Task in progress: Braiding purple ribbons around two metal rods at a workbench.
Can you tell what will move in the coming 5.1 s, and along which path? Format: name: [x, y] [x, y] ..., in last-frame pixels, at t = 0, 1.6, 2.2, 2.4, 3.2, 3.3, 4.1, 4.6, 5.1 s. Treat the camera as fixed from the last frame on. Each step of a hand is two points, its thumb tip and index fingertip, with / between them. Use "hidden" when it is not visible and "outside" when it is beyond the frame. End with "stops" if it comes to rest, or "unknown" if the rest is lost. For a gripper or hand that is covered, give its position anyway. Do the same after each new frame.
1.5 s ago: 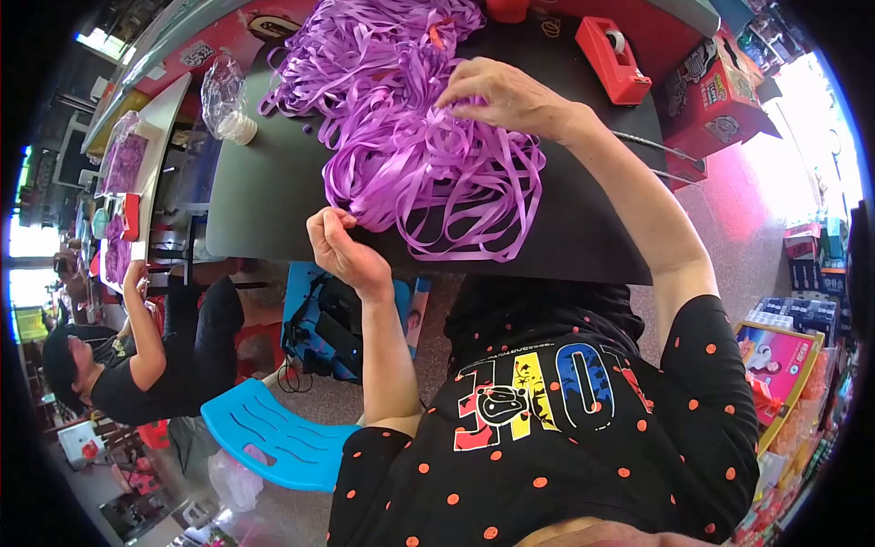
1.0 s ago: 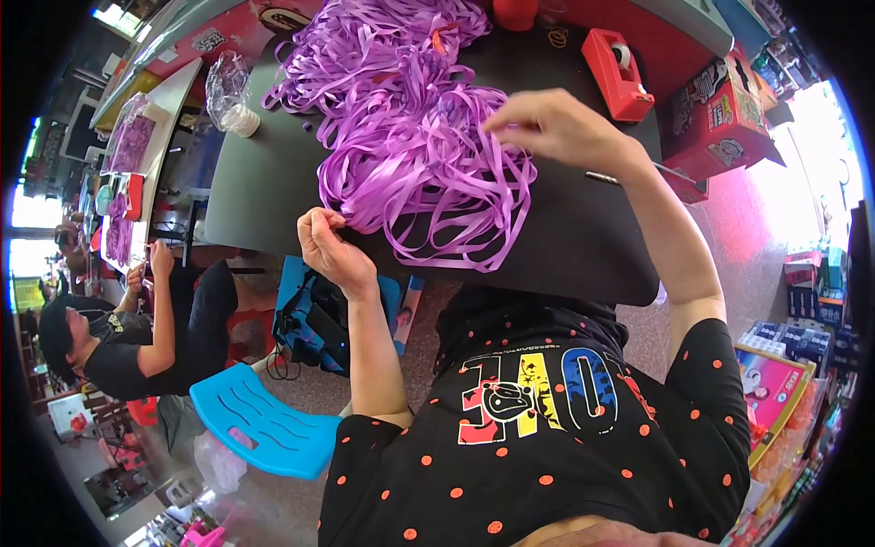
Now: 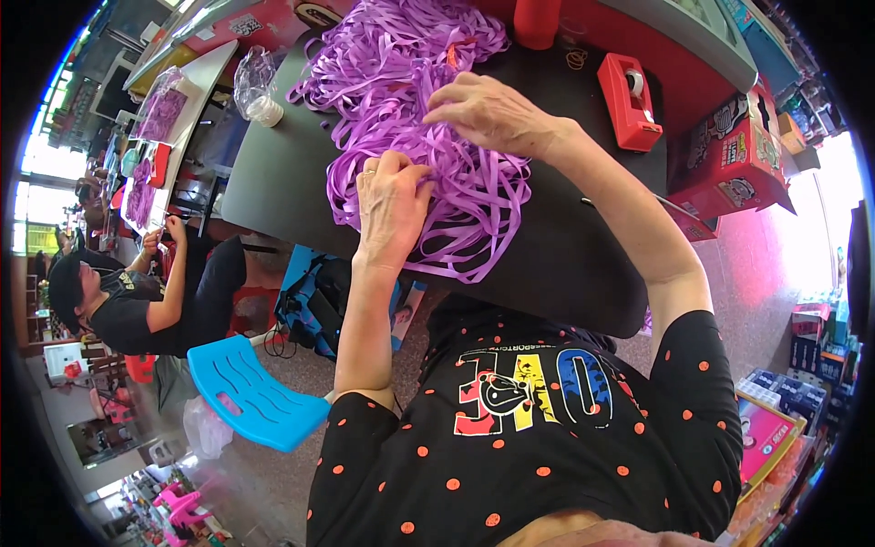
single purple ribbon: hidden [774, 272] [685, 219] [680, 213] [667, 220] [666, 220] [646, 240] [635, 251] [641, 273]
left hand: [429, 184]/[426, 170] [797, 237]/[783, 236] [690, 212]/[684, 209] [682, 206]/[678, 200] [675, 211]/[673, 206] [675, 211]/[672, 206] [677, 212]/[674, 208] [676, 209]/[671, 202] [676, 206]/[670, 201]
right hand: [453, 129]/[432, 119] [803, 247]/[791, 234] [688, 233]/[673, 230] [685, 229]/[669, 225] [669, 228]/[655, 220] [673, 225]/[664, 215] [621, 263]/[619, 263] [603, 292]/[610, 289] [599, 353]/[601, 348]

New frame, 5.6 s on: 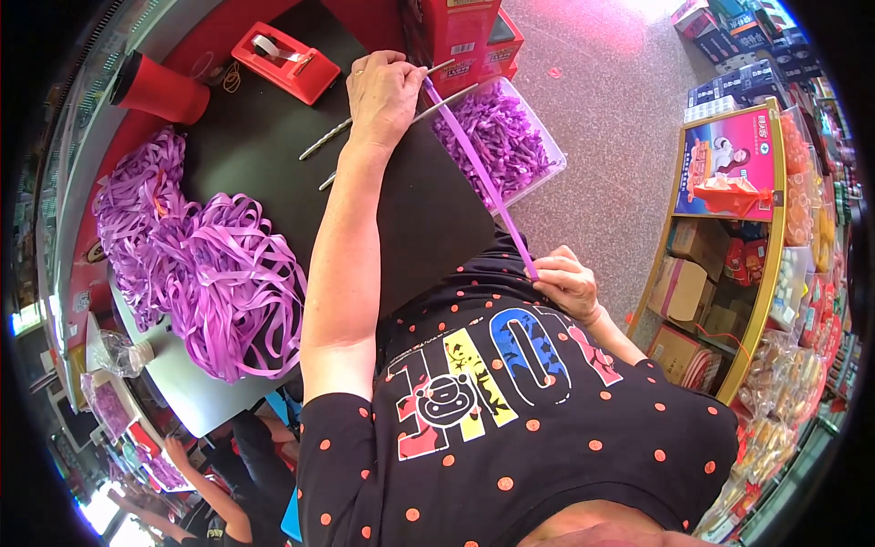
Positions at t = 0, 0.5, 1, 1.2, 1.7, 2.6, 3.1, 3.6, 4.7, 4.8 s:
single purple ribbon: [481, 174] [507, 171] [414, 37] [405, 51] [441, 102] [438, 70] [442, 95] [451, 112] [435, 91] [437, 90]
left hand: [425, 71]/[414, 72] [421, 70]/[412, 71] [417, 83]/[417, 80] [412, 91]/[415, 82] [413, 92]/[421, 74] [413, 88]/[414, 78] [415, 89]/[413, 80] [428, 80]/[435, 77] [422, 109]/[463, 90] [420, 110]/[457, 99]
right hand: [533, 285]/[536, 272] [592, 285]/[598, 267] outside outside [441, 117]/[427, 111] outside [453, 77]/[433, 70] [470, 109]/[455, 107] [488, 88]/[475, 84] [484, 75]/[471, 68]

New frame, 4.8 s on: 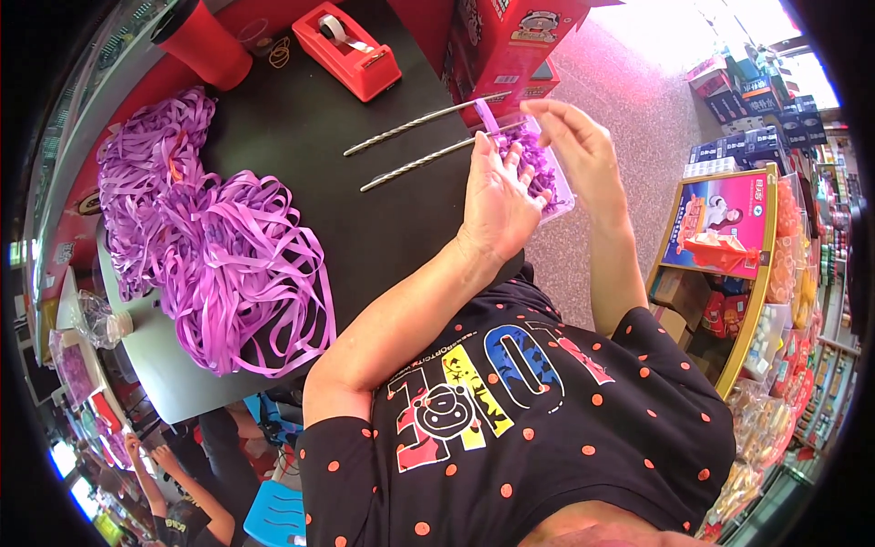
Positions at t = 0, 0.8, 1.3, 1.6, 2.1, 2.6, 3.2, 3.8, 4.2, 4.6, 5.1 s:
strip of clear tape: hidden [358, 41] [365, 44] [369, 47] [398, 62] [519, 137] [524, 144] hidden hidden hidden hidden
left hand: [474, 135]/[501, 131] [479, 133]/[506, 138] [483, 133]/[504, 138] [482, 132]/[506, 139] [482, 132]/[503, 136] [523, 147]/[507, 127] [528, 159]/[500, 132] [530, 159]/[498, 131] [534, 163]/[501, 131] [534, 161]/[496, 133] [531, 173]/[497, 138]
right hand: [541, 116]/[527, 107] [363, 36]/[376, 46] [373, 26]/[376, 32] [394, 51]/[396, 55] [403, 63]/[412, 61] [525, 136]/[521, 132] [538, 154]/[531, 144] [522, 119]/[523, 120] [493, 118]/[497, 117] [491, 118]/[496, 110] [485, 124]/[461, 121]

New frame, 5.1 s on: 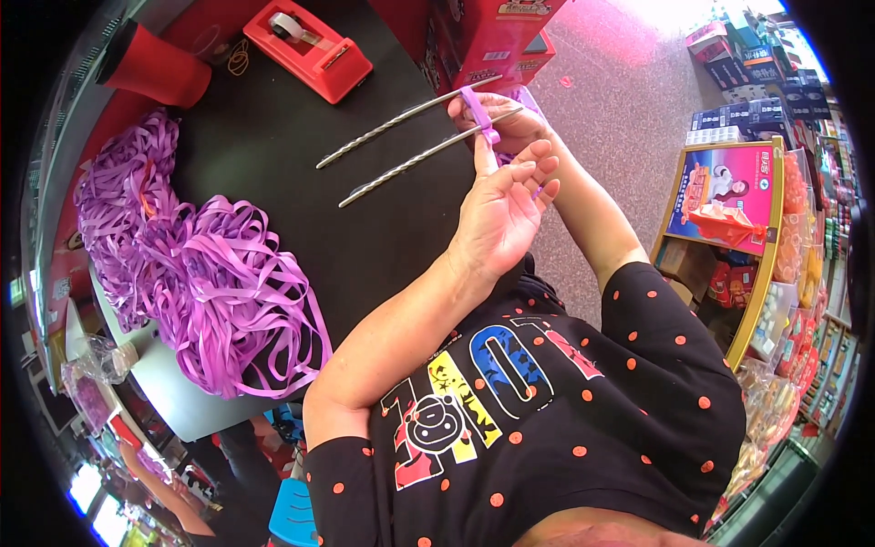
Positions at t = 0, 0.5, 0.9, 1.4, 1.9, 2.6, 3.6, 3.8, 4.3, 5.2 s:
left hand: [529, 167]/[488, 124] [528, 169]/[488, 127] [526, 170]/[487, 122] [519, 163]/[490, 121] [517, 159]/[498, 122] stops
right hand: [473, 109]/[446, 106] [473, 109]/[453, 115] [492, 91]/[480, 97] [496, 93]/[485, 102] [475, 110]/[460, 115] [472, 112]/[450, 116] [477, 100]/[466, 108] [479, 103]/[464, 112] [490, 90]/[478, 100] [480, 98]/[464, 96]

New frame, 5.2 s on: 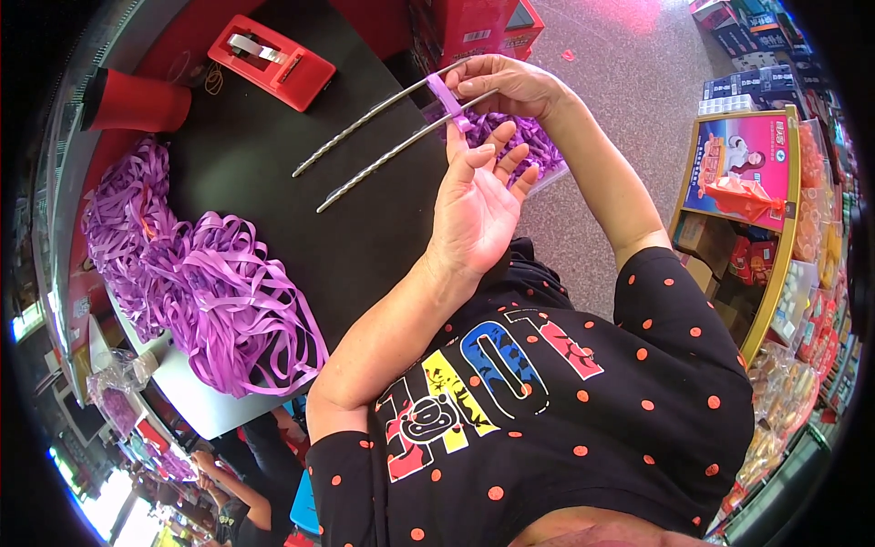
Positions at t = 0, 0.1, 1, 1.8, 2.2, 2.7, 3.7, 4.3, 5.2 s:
left hand: [488, 147]/[475, 108] [489, 148]/[474, 108] [489, 148]/[473, 106] [489, 148]/[476, 108] [488, 145]/[472, 106] [478, 144]/[467, 100] [457, 136]/[470, 103] stops
right hand: [458, 83]/[442, 84] [456, 87]/[443, 86] [463, 79]/[442, 87] [451, 87]/[446, 97] [462, 76]/[455, 86] [464, 70]/[459, 88] [471, 134]/[472, 129] [500, 115]/[490, 116] [476, 77]/[470, 87]

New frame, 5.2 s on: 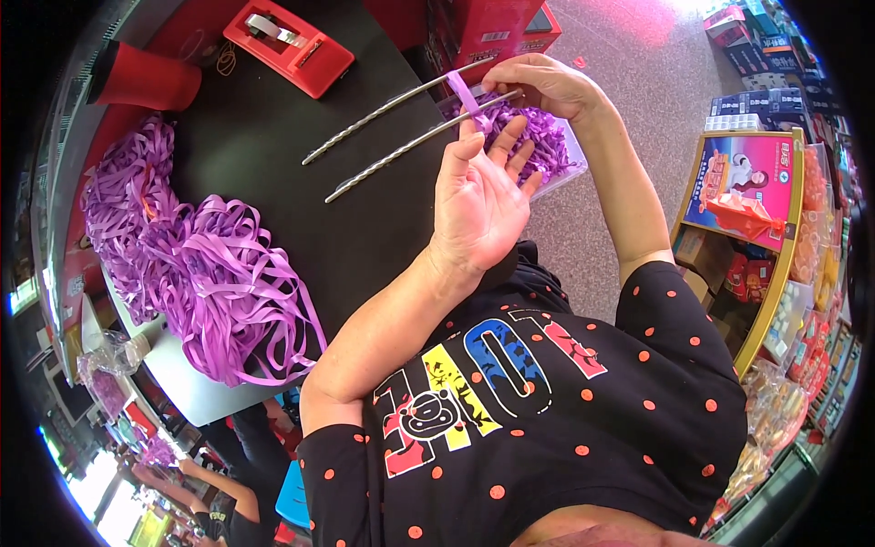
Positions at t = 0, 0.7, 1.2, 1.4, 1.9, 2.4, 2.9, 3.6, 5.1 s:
left hand: [475, 130]/[491, 104] [474, 134]/[483, 103] [474, 133]/[482, 107] [481, 132]/[490, 102] [490, 135]/[491, 99] [490, 135]/[493, 101] [489, 136]/[489, 103] [495, 138]/[494, 100] [505, 174]/[523, 148]
right hand: [494, 77]/[488, 87] [470, 97]/[461, 104] [455, 103]/[447, 108] [476, 93]/[473, 99] [474, 88]/[458, 82] [478, 88]/[471, 83] [473, 98]/[469, 93] [478, 99]/[480, 96] [466, 59]/[446, 70]

